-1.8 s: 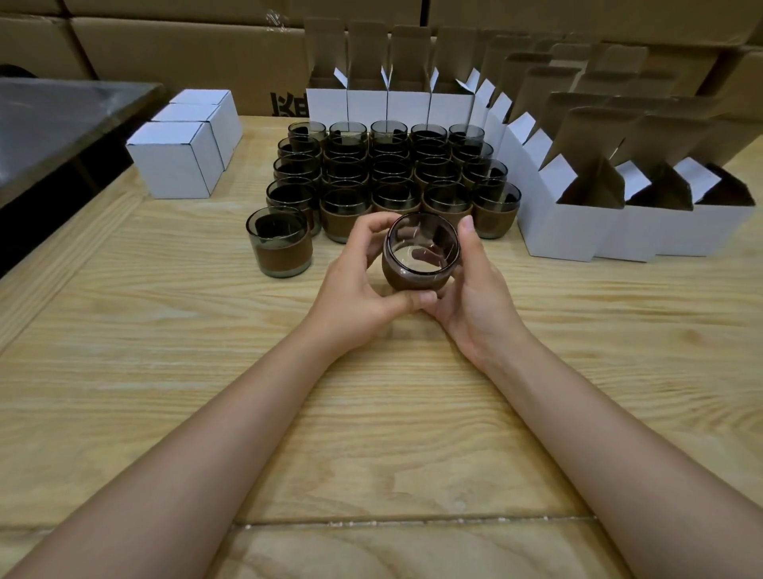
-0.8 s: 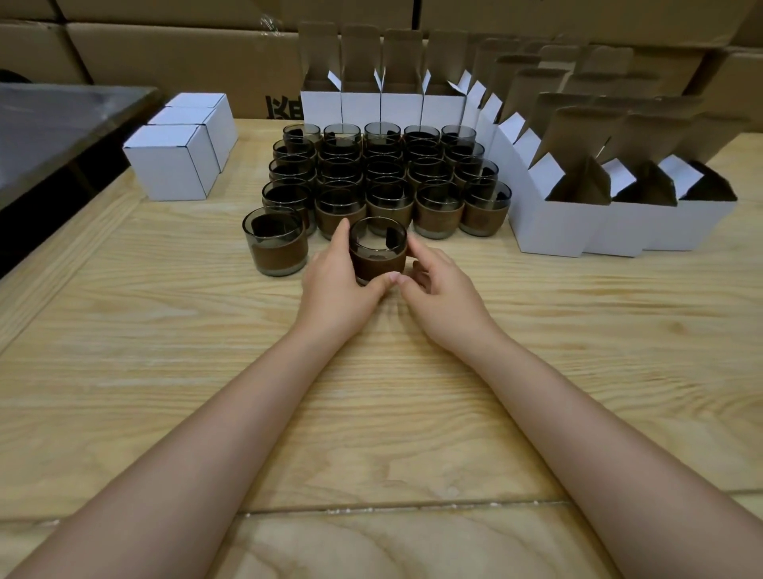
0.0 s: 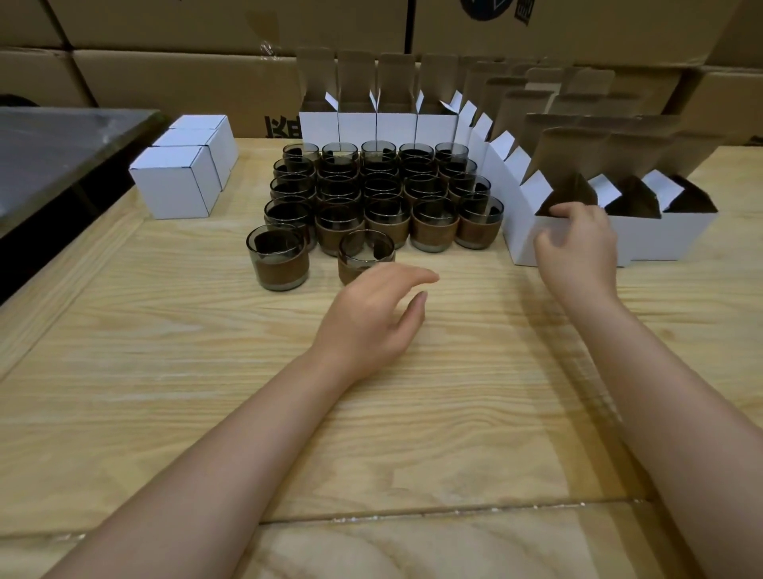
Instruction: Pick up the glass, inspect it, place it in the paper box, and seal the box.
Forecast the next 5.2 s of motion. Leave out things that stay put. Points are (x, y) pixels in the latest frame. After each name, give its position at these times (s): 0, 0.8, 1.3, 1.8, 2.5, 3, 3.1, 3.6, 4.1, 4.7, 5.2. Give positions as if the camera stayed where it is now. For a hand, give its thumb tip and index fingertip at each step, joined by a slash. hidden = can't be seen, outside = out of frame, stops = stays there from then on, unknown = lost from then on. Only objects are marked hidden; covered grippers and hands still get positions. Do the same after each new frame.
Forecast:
smoked glass with brown sleeve: (366, 255) (366, 255) (366, 255) (366, 255) (366, 255) (366, 255) (366, 255) (358, 261) (368, 170) (412, 199) (413, 245)
small white paper box: (552, 227) (457, 284) (460, 289) (465, 298) (473, 300) (463, 297) (464, 296) (448, 293) (446, 287) (415, 276) (418, 273)
left hand: (420, 292)/(430, 272) (440, 285)/(442, 215) (441, 295)/(445, 234) (432, 289)/(431, 232) (452, 315)/(442, 246) (444, 302)/(436, 248) (442, 302)/(450, 249) (438, 302)/(443, 243) (425, 288)/(413, 280) (406, 270)/(389, 267) (409, 271)/(383, 255)
right hand: (547, 228)/(555, 203) (457, 264)/(450, 255) (497, 238)/(479, 239) (528, 284)/(489, 214) (520, 263)/(500, 217) (402, 209)/(373, 181) (362, 237)/(331, 201) (344, 255)/(335, 216) (348, 153)/(354, 117) (395, 186)/(399, 145) (389, 252)/(415, 232)

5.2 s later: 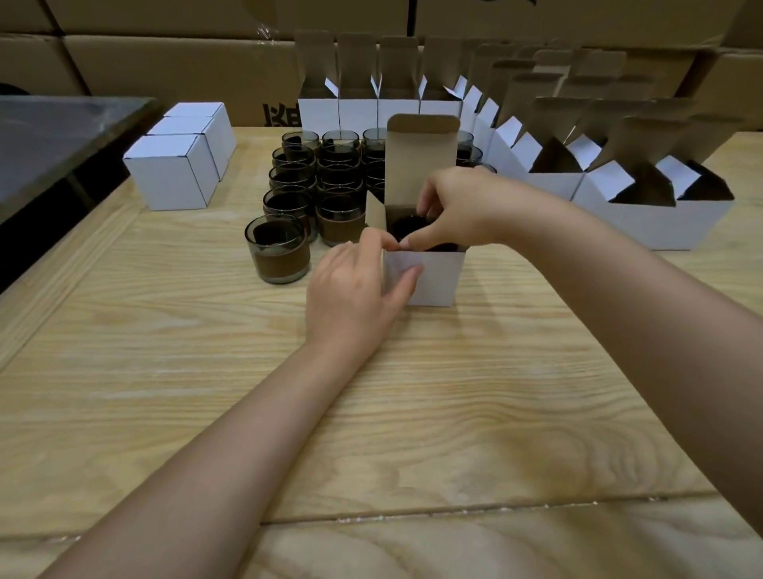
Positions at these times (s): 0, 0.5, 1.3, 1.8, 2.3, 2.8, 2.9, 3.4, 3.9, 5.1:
small white paper box: (423, 264) (423, 263) (423, 265) (420, 259) (421, 258) (424, 258) (424, 257) (379, 283) (185, 285) (153, 193)
left hand: (414, 263)/(386, 246) (413, 263)/(375, 204) (419, 270)/(410, 233) (419, 268)/(384, 215) (416, 270)/(409, 232) (399, 252)/(406, 234) (392, 243)/(407, 233) (422, 272)/(365, 270) (201, 284)/(155, 268) (164, 189)/(100, 147)
right hand: (392, 243)/(419, 222) (481, 136)/(471, 141) (436, 222)/(453, 187) (430, 241)/(436, 219) (440, 247)/(437, 240) (459, 249)/(440, 229) (459, 247)/(446, 222) (446, 233)/(428, 229) (448, 235)/(428, 230) (443, 243)/(423, 237)

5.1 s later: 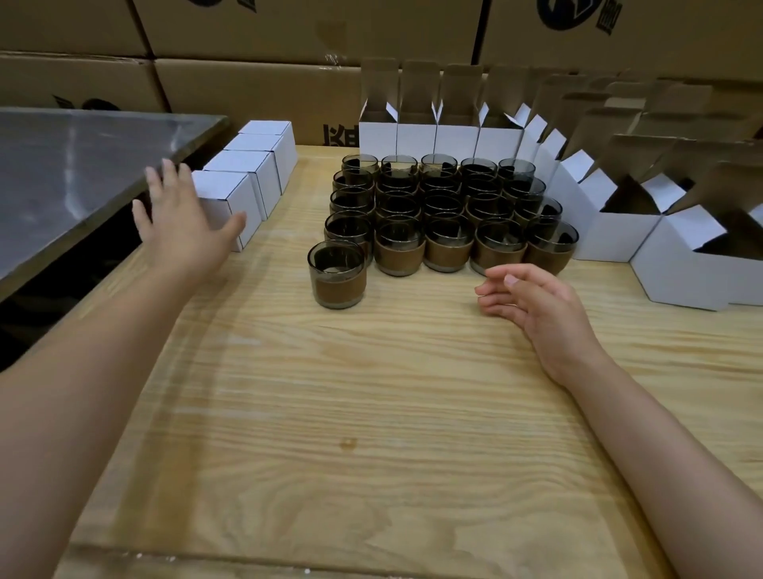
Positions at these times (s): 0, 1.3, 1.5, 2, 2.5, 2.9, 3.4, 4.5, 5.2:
smoked glass with brown sleeve: (337, 273) (359, 272) (400, 280) (451, 296) (455, 299) (464, 305) (467, 310) (457, 287) (464, 304)
left hand: (234, 208)/(183, 166) (389, 276)/(336, 261) (435, 293)/(381, 262) (474, 333)/(457, 271) (451, 332)/(472, 261) (462, 339)/(478, 264) (459, 344)/(480, 269) (459, 331)/(457, 247) (470, 345)/(479, 261)
right hand: (504, 281)/(484, 274) (499, 284)/(482, 278) (492, 286)/(475, 282) (449, 320)/(456, 263) (438, 337)/(469, 267) (433, 317)/(480, 274) (478, 268)/(489, 279) (453, 323)/(470, 257) (487, 260)/(490, 280)

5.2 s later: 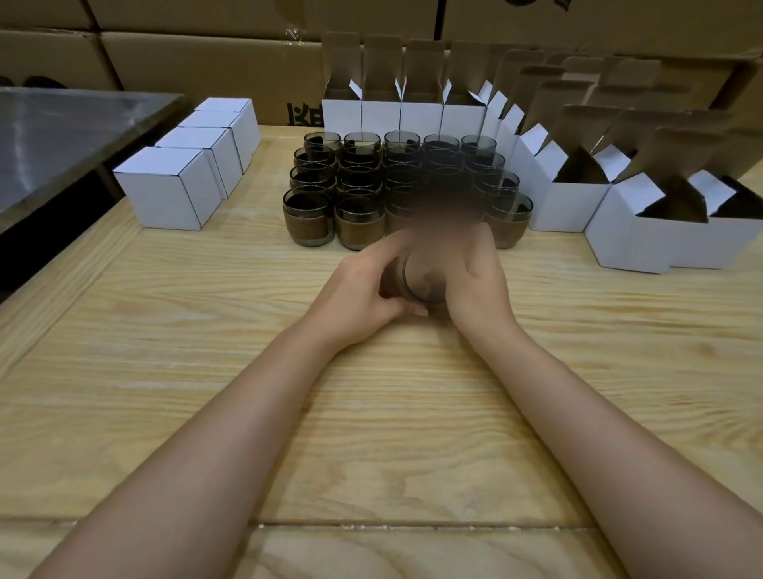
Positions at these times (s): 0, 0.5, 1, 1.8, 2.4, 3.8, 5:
smoked glass with brown sleeve: (420, 272) (410, 253) (403, 242) (415, 255) (423, 260) (418, 253) (425, 256)
left hand: (427, 312)/(433, 229) (418, 297)/(414, 217) (418, 285)/(403, 210) (383, 230)/(413, 237) (400, 246)/(410, 256) (389, 231)/(418, 240) (394, 227)/(425, 239)
right hand: (439, 227)/(443, 246) (445, 236)/(425, 226) (421, 262)/(422, 208) (432, 245)/(424, 233) (425, 235)/(409, 237) (442, 225)/(425, 244) (418, 228)/(420, 222)

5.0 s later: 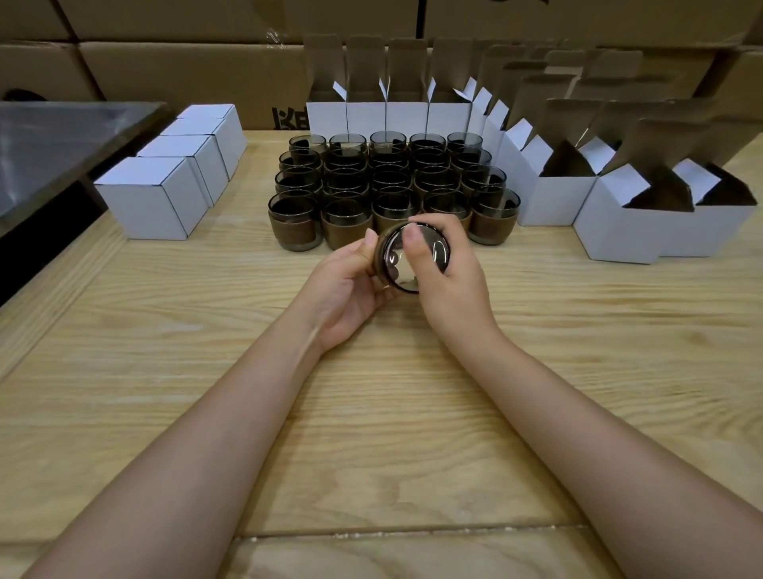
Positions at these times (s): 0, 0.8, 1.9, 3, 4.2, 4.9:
smoked glass with brown sleeve: (412, 257) (406, 259) (406, 245) (401, 229) (389, 224) (400, 219)
left hand: (380, 229)/(411, 239) (377, 237)/(404, 235) (391, 248)/(411, 239) (380, 232)/(401, 228) (364, 219)/(400, 228) (395, 237)/(394, 216)
right hand: (403, 229)/(405, 223) (418, 228)/(398, 217) (375, 278)/(423, 203) (404, 237)/(406, 240) (400, 236)/(390, 247) (397, 246)/(426, 214)

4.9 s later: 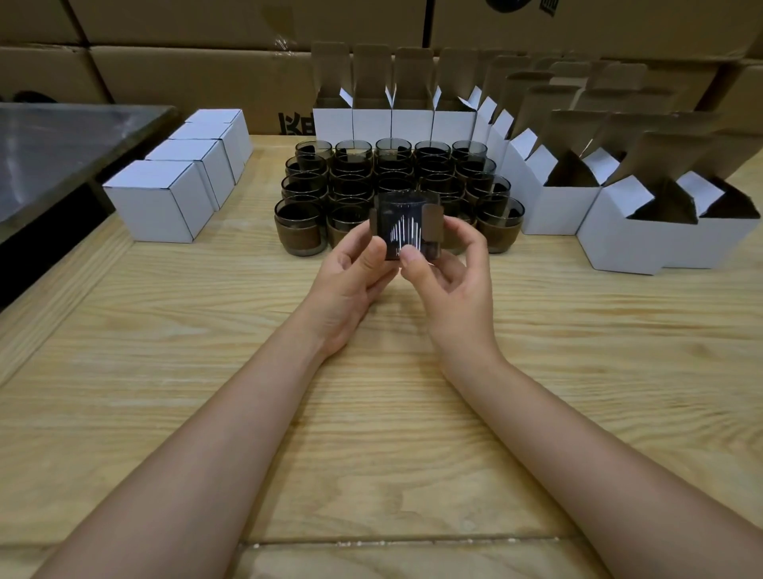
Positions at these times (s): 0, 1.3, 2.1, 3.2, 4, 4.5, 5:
smoked glass with brown sleeve: (407, 227) (416, 232) (414, 243) (413, 247) (415, 248) (417, 251) (419, 259)
left hand: (403, 246)/(400, 223) (408, 269)/(379, 203) (420, 284)/(394, 217) (419, 287)/(398, 220) (414, 277)/(398, 223) (424, 280)/(401, 214) (422, 296)/(401, 220)
right hand: (403, 254)/(432, 222) (433, 242)/(416, 230) (417, 240)/(418, 241) (421, 240)/(418, 240) (435, 234)/(403, 243) (415, 244)/(431, 234) (412, 256)/(438, 231)

